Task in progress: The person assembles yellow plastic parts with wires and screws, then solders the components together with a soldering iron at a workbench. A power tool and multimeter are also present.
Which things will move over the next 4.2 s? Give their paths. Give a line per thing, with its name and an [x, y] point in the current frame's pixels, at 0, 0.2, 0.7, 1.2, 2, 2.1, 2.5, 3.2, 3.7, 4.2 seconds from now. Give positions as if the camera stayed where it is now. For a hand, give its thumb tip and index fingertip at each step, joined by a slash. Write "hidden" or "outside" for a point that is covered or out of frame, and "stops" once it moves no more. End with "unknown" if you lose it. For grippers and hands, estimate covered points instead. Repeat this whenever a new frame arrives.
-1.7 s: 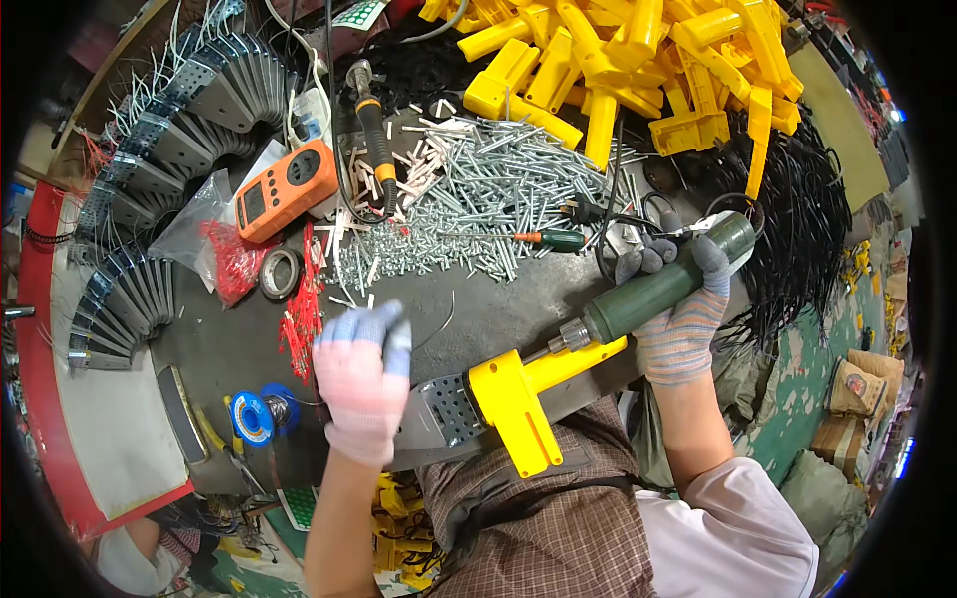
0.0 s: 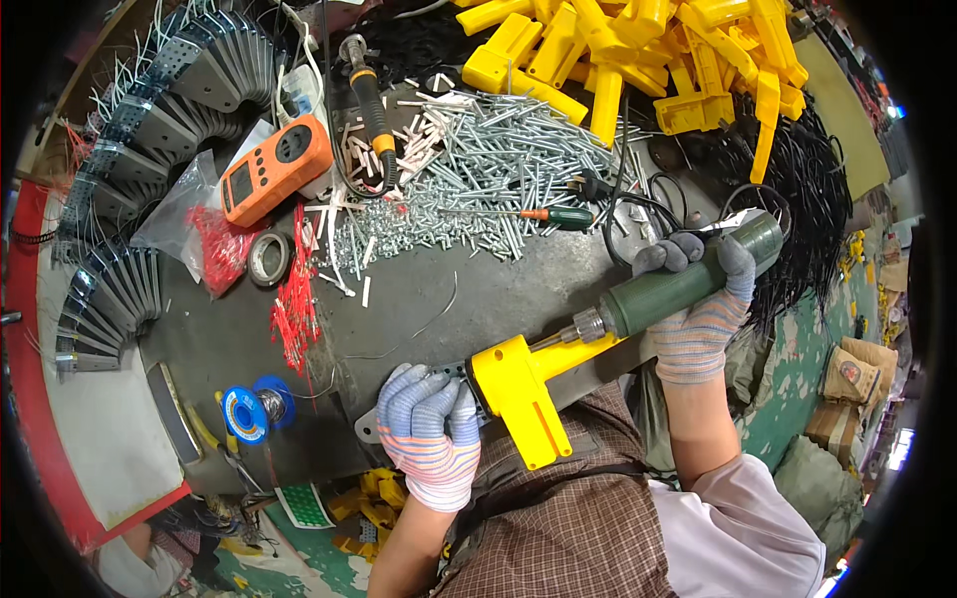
green electric screwdriver: [680, 284] [679, 282] [679, 279] [677, 279] [678, 281] [678, 281] [681, 285] [682, 281] [691, 320] [685, 320]
left hand: [462, 390]/[452, 390] [462, 389]/[449, 386] [458, 386]/[447, 377] [463, 386]/[447, 385] [460, 389]/[448, 383] [460, 390]/[448, 384] [464, 387]/[454, 381] [457, 385]/[449, 369] [482, 414]/[460, 403] [364, 280]/[357, 264]
right hand: [730, 243]/[706, 223] [730, 241]/[700, 213] [726, 234]/[696, 208] [725, 234]/[693, 208] [725, 233]/[698, 214] [725, 236]/[700, 218] [729, 244]/[706, 226] [735, 241]/[709, 217] [729, 281]/[703, 254] [728, 283]/[700, 246]

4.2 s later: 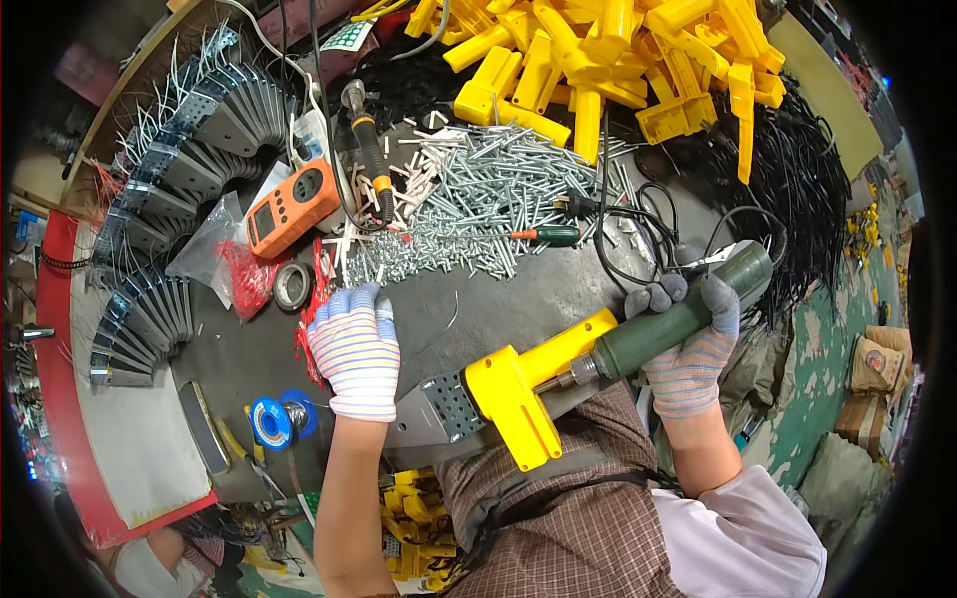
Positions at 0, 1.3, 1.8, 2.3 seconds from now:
left hand: [380, 301]/[373, 286] [474, 425]/[466, 428] [474, 425]/[466, 421] [481, 425]/[470, 414]
right hand: [715, 282]/[687, 249] [719, 282]/[695, 255] [718, 291]/[697, 264] [720, 289]/[702, 269]

